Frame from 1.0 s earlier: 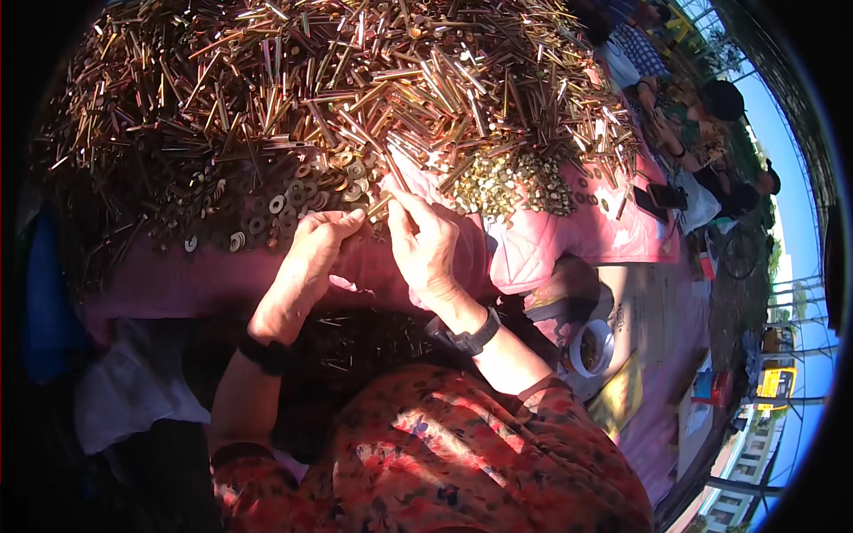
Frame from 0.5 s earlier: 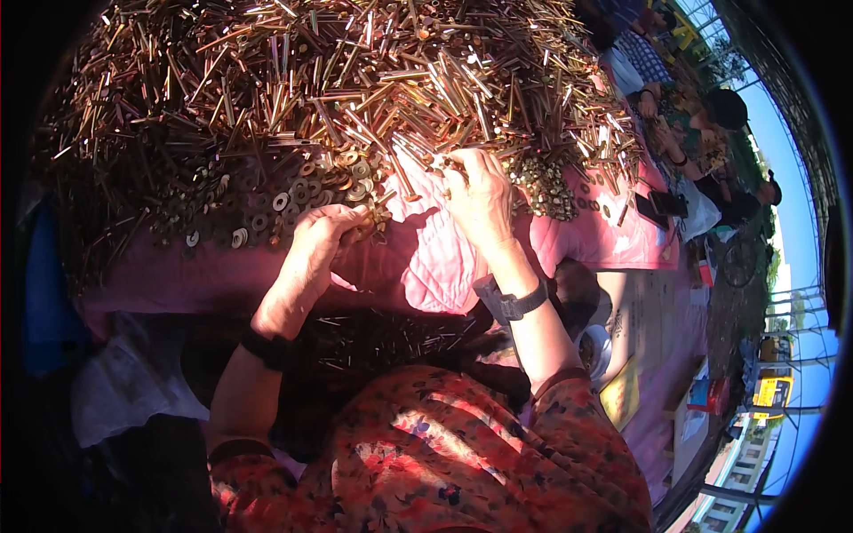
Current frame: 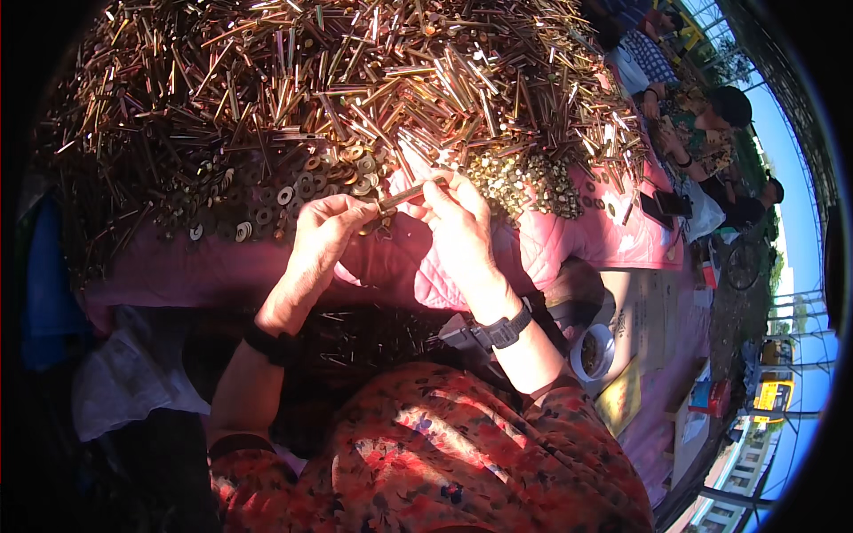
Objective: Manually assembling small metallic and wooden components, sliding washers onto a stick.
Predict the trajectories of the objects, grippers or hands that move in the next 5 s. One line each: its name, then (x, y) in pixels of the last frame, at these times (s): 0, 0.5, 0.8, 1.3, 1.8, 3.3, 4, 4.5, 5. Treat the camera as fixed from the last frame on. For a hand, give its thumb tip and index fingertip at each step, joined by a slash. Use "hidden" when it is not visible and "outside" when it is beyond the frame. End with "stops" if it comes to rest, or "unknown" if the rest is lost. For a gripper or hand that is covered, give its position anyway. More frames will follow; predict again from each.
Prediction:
long brass-coloured bolt: (381, 205) (360, 197) (358, 205) (371, 212) (370, 219) (371, 228) hidden hidden hidden
long brass-coloured bolt: (404, 168) (404, 168) (404, 168) (404, 168) (404, 168) (404, 168) (394, 171) (370, 168) (368, 173)
coppery metal sleeve tube: (412, 193) (365, 195) (365, 202) (376, 211) (376, 219) (375, 228) hidden hidden hidden
left hand: (369, 209)/(374, 219) (348, 196)/(350, 203) (340, 199)/(347, 205) (345, 210)/(345, 216) (345, 212)/(345, 222) (355, 221)/(349, 229) (373, 188)/(384, 195) (366, 183)/(379, 187) (359, 180)/(365, 183)
right hand: (435, 186)/(434, 174) (414, 219)/(415, 207) (395, 236)/(391, 216) (405, 209)/(400, 199) (401, 214)/(398, 201) (395, 213)/(396, 228) (404, 197)/(404, 192) (427, 159)/(443, 152) (410, 157)/(413, 151)

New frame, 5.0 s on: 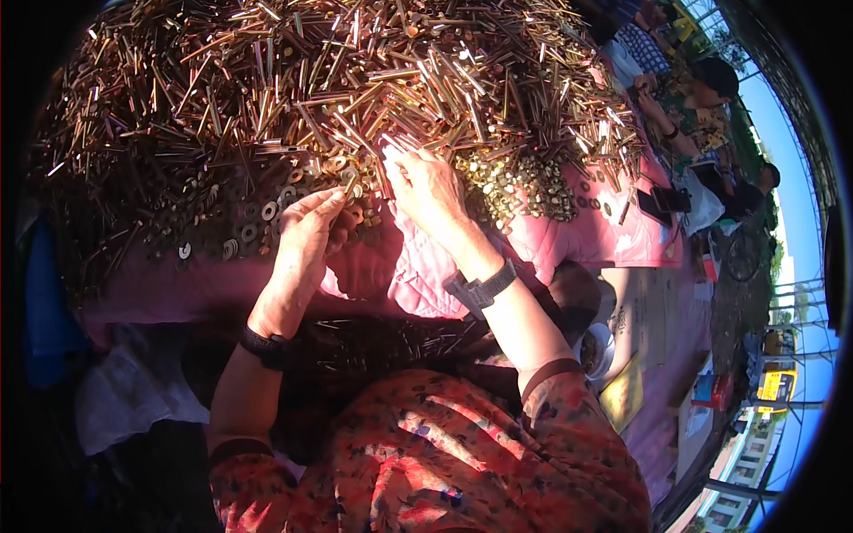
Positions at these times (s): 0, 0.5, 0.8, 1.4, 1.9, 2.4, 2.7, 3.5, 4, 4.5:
long brass-coloured bolt: (349, 187) (308, 180) (256, 172) (325, 204) (356, 217) (341, 207) (349, 212) (351, 211) (347, 208) (360, 223)
coppery metal sleeve tube: hidden hidden hidden hidden hidden hidden (406, 175) (354, 208) (353, 205) (364, 221)
left hand: (342, 193)/(349, 195) (299, 184)/(306, 186) (246, 181)/(251, 182) (311, 209)/(316, 211) (343, 226)/(343, 233) (325, 219)/(328, 222) (333, 220)/(334, 227) (343, 214)/(350, 215) (339, 210)/(336, 226) (341, 221)/(339, 231)
right hand: (395, 166)/(397, 159) (365, 176)/(371, 173) (377, 218)/(380, 208) (375, 231)/(384, 228) (376, 215)/(381, 204) (388, 192)/(393, 178) (398, 185)/(392, 183) (362, 239)/(372, 238) (413, 203)/(402, 182) (385, 221)/(381, 206)

